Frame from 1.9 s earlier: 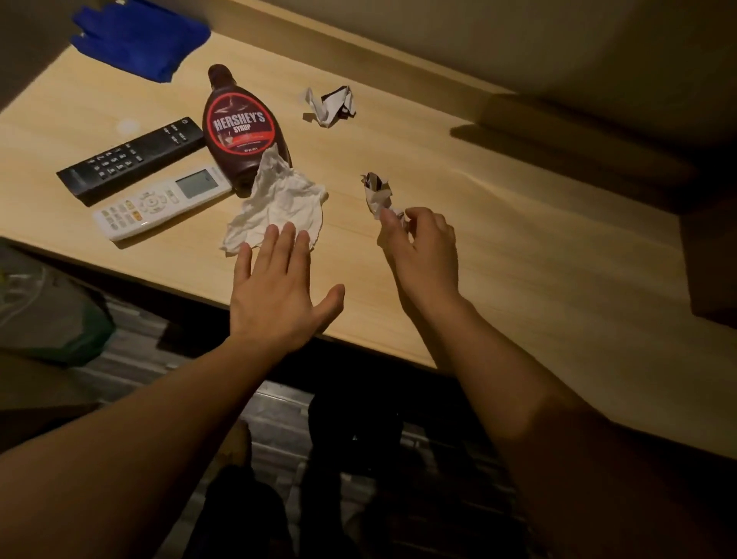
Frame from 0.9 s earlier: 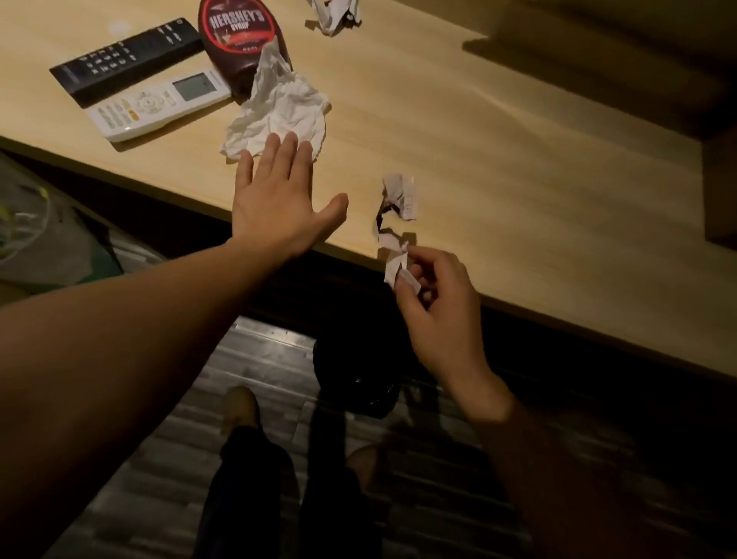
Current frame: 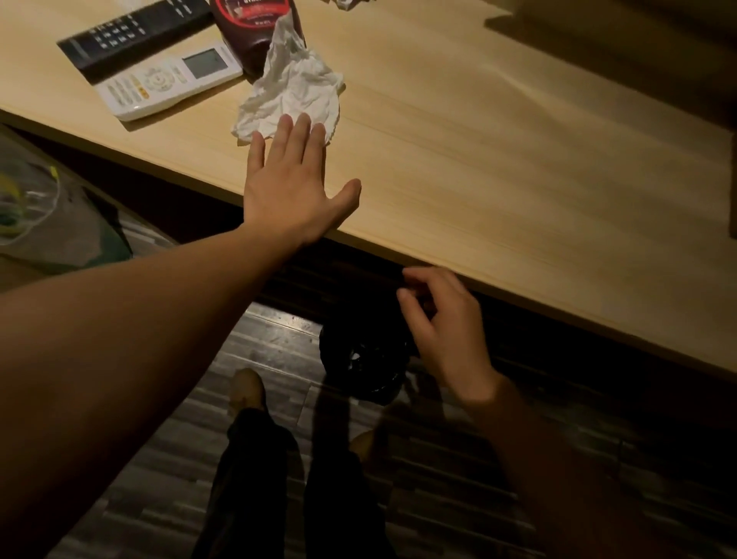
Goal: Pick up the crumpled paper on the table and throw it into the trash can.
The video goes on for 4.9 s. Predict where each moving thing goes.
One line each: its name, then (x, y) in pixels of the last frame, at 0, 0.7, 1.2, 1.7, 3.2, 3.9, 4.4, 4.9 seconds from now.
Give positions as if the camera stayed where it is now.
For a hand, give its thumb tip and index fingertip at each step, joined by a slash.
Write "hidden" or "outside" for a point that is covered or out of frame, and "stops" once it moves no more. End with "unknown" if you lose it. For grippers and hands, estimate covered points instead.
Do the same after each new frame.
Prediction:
black-and-white crumpled paper ball: (347, 3) (347, 3) outside (384, 67) hidden hidden hidden hidden
crumpled white tissue: (291, 88) (291, 88) (291, 88) (291, 88) (291, 88) (353, 188) (386, 321) (342, 326)
left hand: (356, 177)/(316, 120) (358, 173)/(317, 114) (356, 176)/(317, 132) (358, 174)/(316, 116) (358, 176)/(316, 122) (331, 224)/(335, 216) (374, 350)/(376, 341) (365, 376)/(353, 362)
right hand: (404, 290)/(404, 272) outside outside (383, 53)/(397, 31) (413, 206)/(449, 156) stops

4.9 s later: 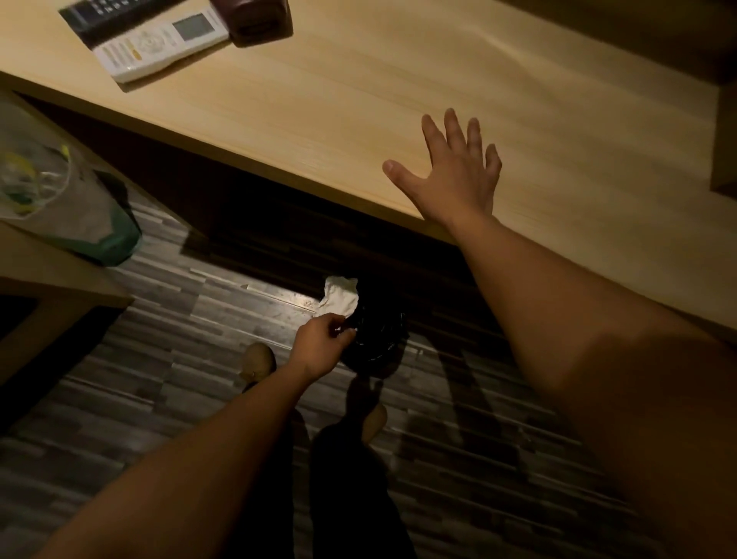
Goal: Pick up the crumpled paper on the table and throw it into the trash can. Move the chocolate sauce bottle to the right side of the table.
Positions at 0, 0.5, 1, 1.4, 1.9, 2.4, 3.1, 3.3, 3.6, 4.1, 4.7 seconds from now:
crumpled white tissue: (339, 297) (341, 322) stops
Hershey's chocolate syrup bottle: (256, 17) (256, 17) (256, 17) (256, 17) (255, 1) outside outside outside outside outside outside
left hand: (353, 331)/(342, 320) (288, 216)/(267, 198) outside outside outside/(208, 17) outside/(228, 7) outside outside outside outside (321, 1)/outside
right hand: (389, 160)/(430, 118) (365, 154)/(397, 87) outside outside outside outside outside outside outside outside (344, 63)/(405, 26)

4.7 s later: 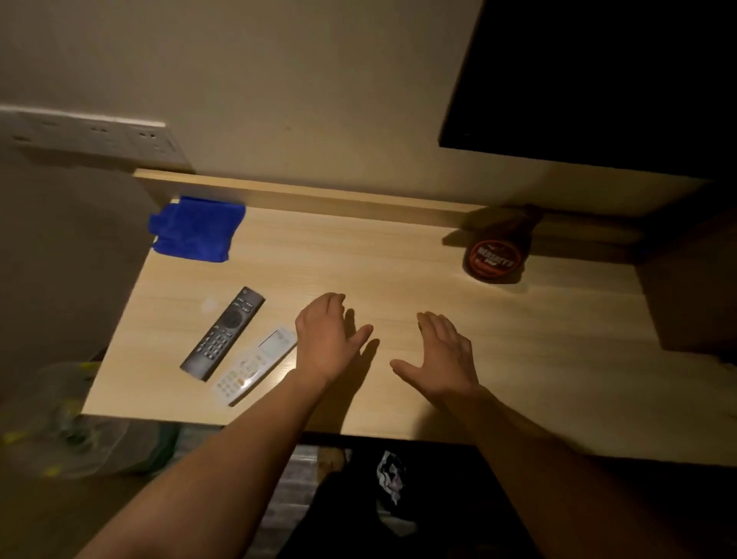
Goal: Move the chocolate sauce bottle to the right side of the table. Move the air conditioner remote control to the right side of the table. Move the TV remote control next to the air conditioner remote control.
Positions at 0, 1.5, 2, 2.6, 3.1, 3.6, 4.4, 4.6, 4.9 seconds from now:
white air conditioner remote: (256, 365) (298, 352) (446, 321) (495, 315) stops
black TV remote: (222, 333) (222, 333) (222, 333) (222, 333) (222, 333) (222, 333) (228, 324) (280, 313) (393, 308)
left hand: (369, 324)/(341, 298) (305, 372)/(277, 357) (466, 343)/(431, 340) (515, 331)/(481, 317) (496, 328)/(456, 317) (290, 340)/(256, 329) (248, 353)/(213, 351) (302, 344)/(281, 348) (414, 341)/(394, 341)
right hand: (392, 357)/(422, 311) (382, 396)/(408, 333) (489, 390)/(540, 345) (491, 393)/(540, 345) (493, 390)/(540, 347) (373, 374)/(403, 313) (344, 381)/(374, 315) (368, 375)/(401, 311) (440, 369)/(499, 322)

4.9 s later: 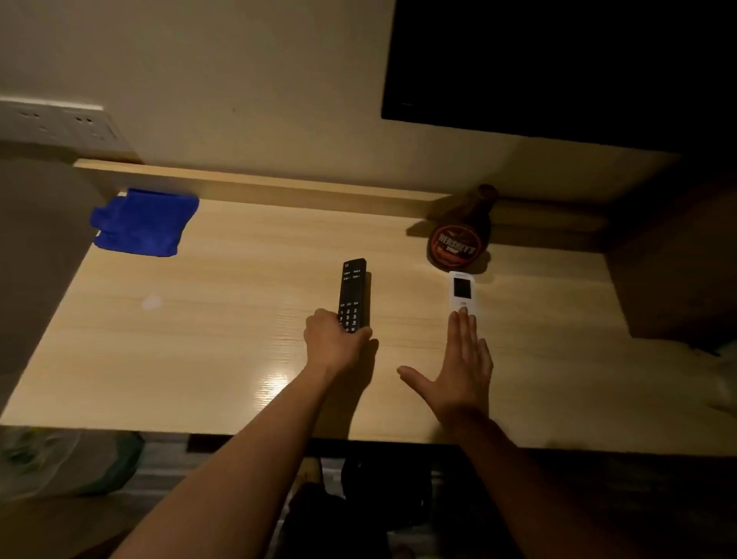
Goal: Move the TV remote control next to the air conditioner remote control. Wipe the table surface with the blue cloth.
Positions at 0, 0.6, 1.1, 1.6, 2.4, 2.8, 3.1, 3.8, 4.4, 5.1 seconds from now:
black TV remote: (351, 300) (421, 308) (429, 307) stops
blue cloth: (144, 222) (144, 222) (144, 222) (144, 222) (144, 222) (151, 221) (159, 224) (128, 276) (86, 353) (106, 283)
left hand: (372, 333)/(352, 334) (440, 336)/(406, 322) (439, 330)/(409, 321) (336, 351)/(295, 327) (107, 276)/(80, 245) (153, 224)/(139, 194) (168, 227)/(160, 199) (135, 286)/(131, 254) (91, 364)/(90, 328) (87, 275)/(111, 275)
right hand: (398, 362)/(460, 310) (435, 376)/(499, 335) (435, 378)/(500, 336) (383, 381)/(433, 313) (168, 302)/(211, 246) (174, 291)/(224, 249) (174, 291)/(226, 251) (177, 295)/(225, 254) stops

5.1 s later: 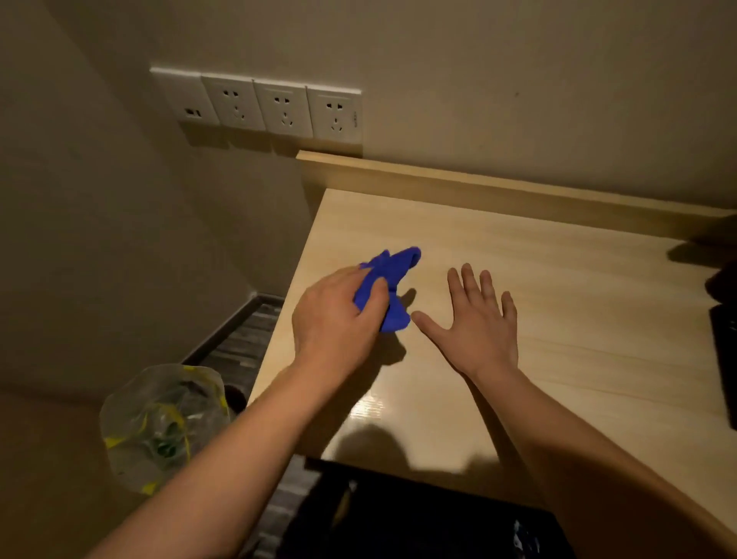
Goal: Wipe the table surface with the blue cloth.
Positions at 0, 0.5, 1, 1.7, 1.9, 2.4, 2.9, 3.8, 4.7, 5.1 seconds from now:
blue cloth: (383, 288) (408, 234) (408, 233) (393, 315) (385, 344) (365, 404) (410, 432) (452, 239) (457, 407) (460, 460)
left hand: (377, 278)/(381, 279) (350, 271)/(332, 236) (344, 283)/(324, 247) (339, 282)/(325, 250) (339, 284)/(325, 251) (339, 284)/(323, 252) (385, 308)/(359, 274) (389, 310)/(361, 270) (389, 313)/(361, 274) (385, 313)/(362, 275)
right hand: (420, 307)/(456, 268) (422, 298)/(461, 257) (375, 242)/(397, 212) (353, 332)/(376, 284) (344, 365)/(367, 311) (333, 437)/(355, 367) (412, 448)/(407, 413) (417, 255)/(435, 217) (426, 443)/(446, 369) (459, 496)/(454, 446)

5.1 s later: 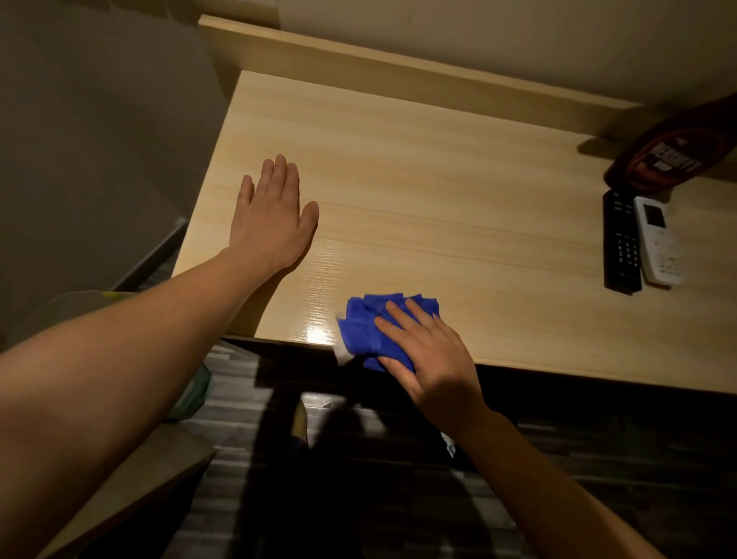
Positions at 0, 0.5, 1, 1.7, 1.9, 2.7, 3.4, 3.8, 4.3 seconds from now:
blue cloth: (386, 328) (459, 177) (444, 129) (458, 209) (462, 245) (469, 318) (523, 153) (530, 145) (545, 186)
left hand: (311, 200)/(286, 163) (392, 209)/(369, 171) (391, 209)/(370, 168) (392, 209)/(369, 173) (392, 209)/(369, 173) (393, 210)/(369, 173) (450, 209)/(427, 168) stops
right hand: (383, 356)/(380, 318) (455, 186)/(456, 166) (420, 141)/(435, 112) (429, 234)/(444, 186) (433, 271)/(448, 219) (466, 336)/(467, 304) (523, 156)/(527, 135) (504, 157)/(521, 128) (511, 200)/(531, 164)

